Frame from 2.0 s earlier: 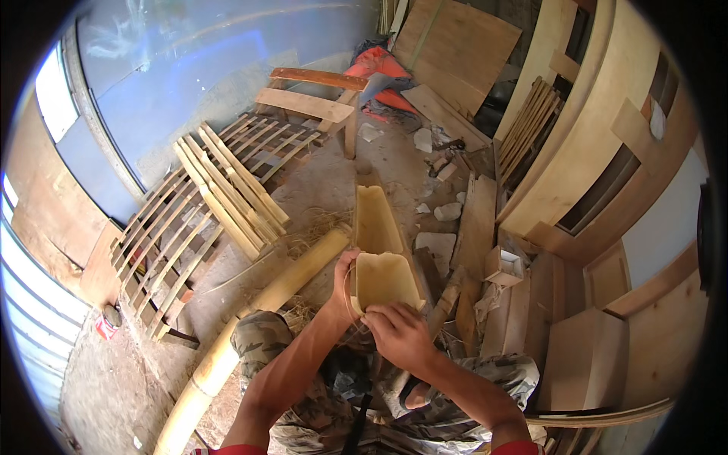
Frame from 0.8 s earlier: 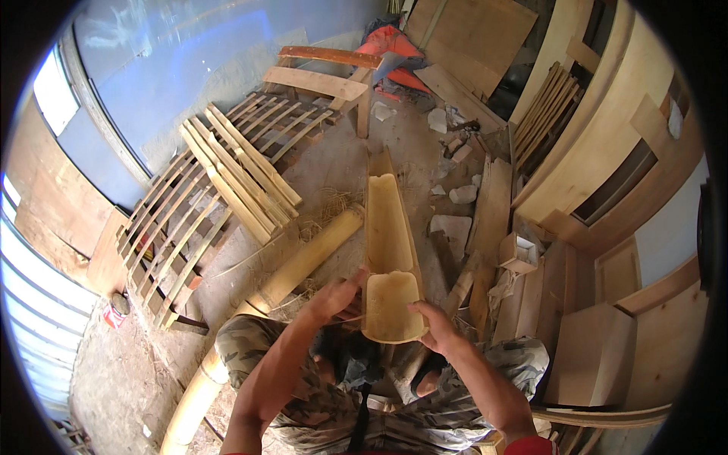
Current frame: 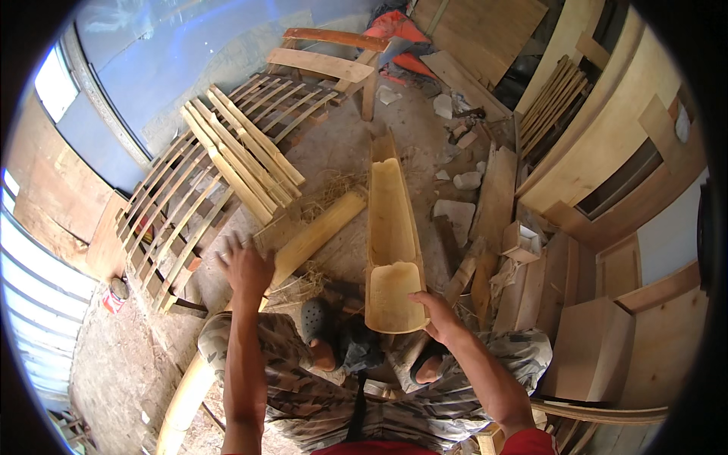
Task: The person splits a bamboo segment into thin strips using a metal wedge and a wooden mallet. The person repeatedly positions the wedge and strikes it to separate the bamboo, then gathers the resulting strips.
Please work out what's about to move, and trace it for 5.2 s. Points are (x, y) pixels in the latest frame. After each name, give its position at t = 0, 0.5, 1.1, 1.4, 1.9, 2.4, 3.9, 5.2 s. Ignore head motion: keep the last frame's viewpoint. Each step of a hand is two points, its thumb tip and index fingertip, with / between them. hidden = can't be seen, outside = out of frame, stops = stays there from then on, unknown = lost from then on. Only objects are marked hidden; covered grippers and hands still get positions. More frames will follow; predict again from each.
half-split bamboo segment: (394, 239) (395, 236) (393, 203) (388, 185) (381, 175) (388, 180) (375, 159) (365, 120)
long metal machete: hidden hidden (400, 286) (400, 286) (400, 286) (400, 286) (409, 291) (422, 168)
left hand: (267, 247)/(244, 234) (382, 282)/(395, 281) (382, 224)/(393, 222) (377, 196)/(388, 199) (358, 171)/(380, 178) (402, 223)/(384, 195) (380, 192)/(349, 164) (381, 141)/(371, 131)
right hand: (411, 293)/(404, 285) (412, 297)/(403, 288) (410, 242)/(401, 243) (406, 209)/(395, 211) (400, 212)/(411, 193) (417, 215)/(423, 197) (402, 317)/(406, 313) (430, 233)/(437, 206)

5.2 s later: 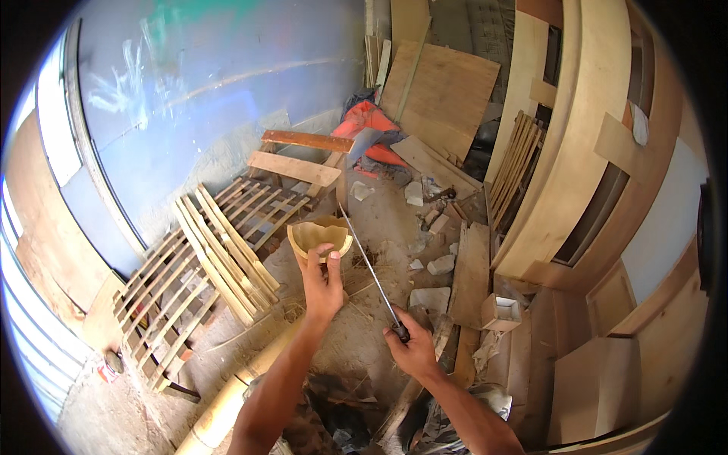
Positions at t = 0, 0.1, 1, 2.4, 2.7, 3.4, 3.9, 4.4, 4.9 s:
half-split bamboo segment: (320, 238) (325, 231) (332, 244) (338, 244) (334, 244) (342, 241) (337, 243) (348, 229) (334, 238)
long metal machete: (373, 275) (377, 272) (357, 279) (365, 273) (359, 272) (370, 256) (358, 268) (376, 248) (354, 255)
left hand: (334, 256)/(326, 247) (340, 247)/(337, 244) (344, 276)/(340, 267) (353, 269)/(350, 262) (349, 266)/(345, 262) (349, 260)/(308, 232) (341, 267)/(307, 236) (353, 246)/(313, 218) (341, 259)/(304, 230)
right hand: (386, 332)/(392, 307) (389, 327)/(396, 303) (383, 330)/(386, 311) (386, 321)/(389, 304) (384, 318)/(386, 300) (398, 305)/(400, 293) (389, 314)/(394, 305) (396, 295)/(402, 298) (388, 304)/(396, 304)

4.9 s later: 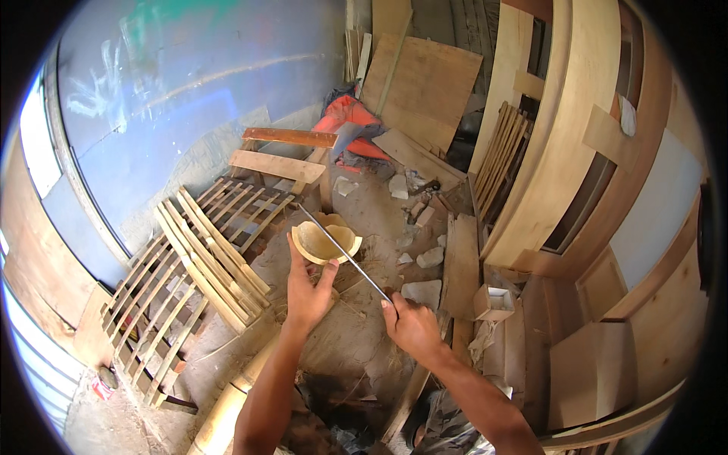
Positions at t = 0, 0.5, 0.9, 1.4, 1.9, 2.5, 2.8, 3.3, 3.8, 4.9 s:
half-split bamboo segment: (325, 240) (337, 247) (330, 238) (339, 235) (334, 231) (337, 236) (363, 238) (315, 220) (305, 215) (318, 248)
long metal machete: (347, 256) (366, 262) (355, 253) (367, 245) (357, 241) (348, 238) (371, 259) (372, 250) (361, 244) (333, 250)
left hand: (335, 261)/(293, 233) (347, 272)/(301, 239) (330, 248)/(293, 229) (339, 242)/(298, 216) (332, 237)/(295, 213) (334, 245)/(296, 221) (370, 205)/(342, 157) (424, 203)/(436, 155) (418, 196)/(430, 151) (358, 300)/(381, 291)
right hand: (385, 305)/(392, 303) (395, 311)/(401, 315) (387, 299)/(401, 305) (392, 293)/(404, 303) (383, 284)/(398, 295) (377, 282)/(390, 290) (380, 279)/(393, 287) (380, 262)/(394, 272) (368, 257)/(381, 266) (356, 288)/(368, 294)

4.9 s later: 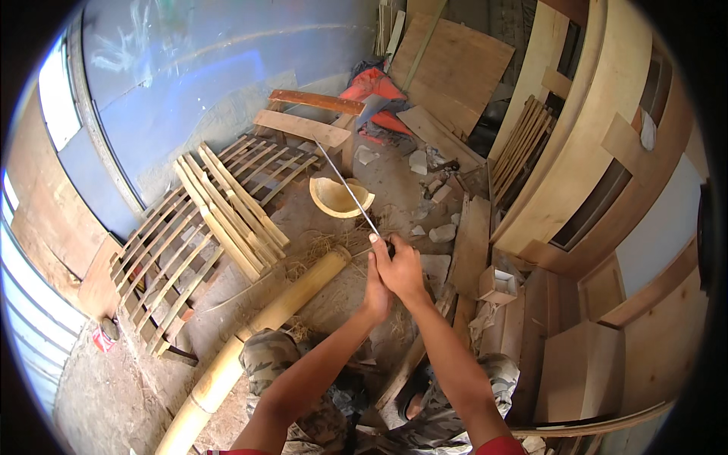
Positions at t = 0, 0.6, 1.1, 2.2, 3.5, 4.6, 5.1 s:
half-split bamboo segment: (341, 197) (333, 189) (320, 191) (331, 183) (320, 149) (324, 144) (318, 160)
long metal machete: (355, 200) (354, 211) (333, 218) (358, 215) (345, 183) (351, 183) (340, 190)
thick wooden club: (416, 353) (416, 353) (417, 345) (367, 183) (385, 155) (395, 168) (378, 181)
left hand: (373, 251)/(395, 247) (358, 255)/(393, 257) (340, 263)/(374, 273) (352, 240)/(382, 261) (335, 200)/(364, 230) (335, 197)/(361, 228) (326, 202)/(353, 231)
right hand: (374, 237)/(384, 247) (400, 228)/(402, 230) (397, 361)/(415, 357) (450, 250)/(463, 215) (453, 236)/(473, 206) (449, 248)/(469, 214) (443, 252)/(464, 217)

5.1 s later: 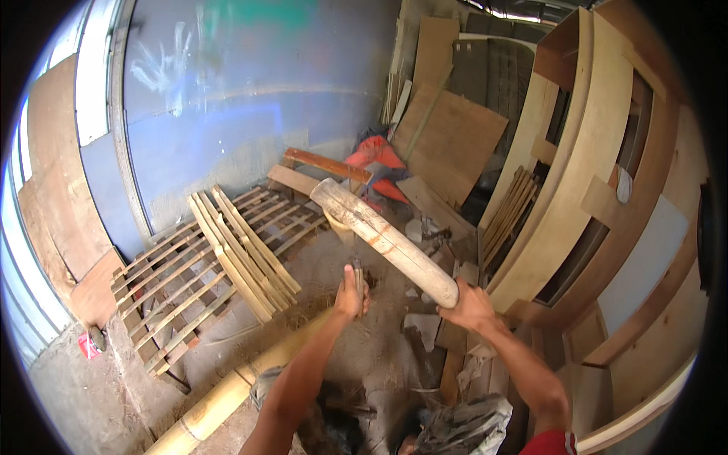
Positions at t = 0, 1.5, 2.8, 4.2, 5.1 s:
half-split bamboo segment: (340, 225) (335, 197) (393, 205) (400, 213) (408, 214)
long metal machete: (356, 253) (327, 193) (384, 201) (400, 203) (404, 208)
thick wooden club: (396, 248) (449, 266) (459, 264) (454, 293) (458, 299)
left hand: (344, 261)/(363, 288) (331, 242)/(319, 254) (346, 212)/(329, 210) (358, 206)/(353, 203) (370, 209)/(366, 207)
right hand: (439, 307)/(457, 279) (438, 322)/(453, 314) (445, 334)/(462, 321) (435, 352)/(447, 344) (436, 361)/(450, 350)

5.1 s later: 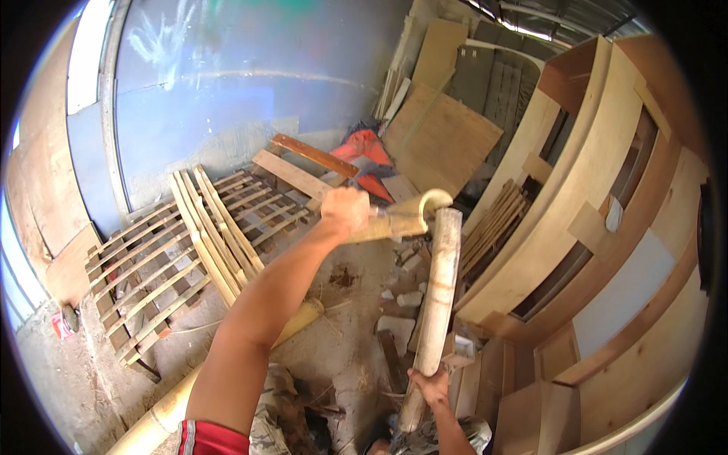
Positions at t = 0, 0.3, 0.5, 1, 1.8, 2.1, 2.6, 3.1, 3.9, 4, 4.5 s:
half-split bamboo segment: (396, 221) (390, 217) (388, 217) (390, 221) (393, 217) (382, 213) (396, 218) stops
thick wooden club: (437, 309) (439, 298) (494, 270) (437, 309) (416, 338) (441, 324) (436, 311) (547, 321) (410, 335) (440, 312) (431, 322)
left hand: (356, 212)/(352, 209) (352, 210)/(348, 208) (346, 210)/(343, 207) (354, 215)/(351, 211) (347, 215)/(344, 213) (336, 211)/(333, 209) (347, 213)/(345, 211) (350, 215)/(348, 213) (349, 221)/(346, 218) (351, 216)/(348, 214) (347, 213)/(345, 211)
right hand: (409, 370)/(424, 360) (414, 360)/(428, 349) (440, 332)/(456, 318) (408, 369)/(419, 360) (398, 375)/(407, 373) (409, 368)/(424, 359) (407, 358)/(419, 349) (451, 327)/(468, 316) (392, 382)/(406, 375) (408, 373)/(423, 363) (402, 377)/(413, 370)

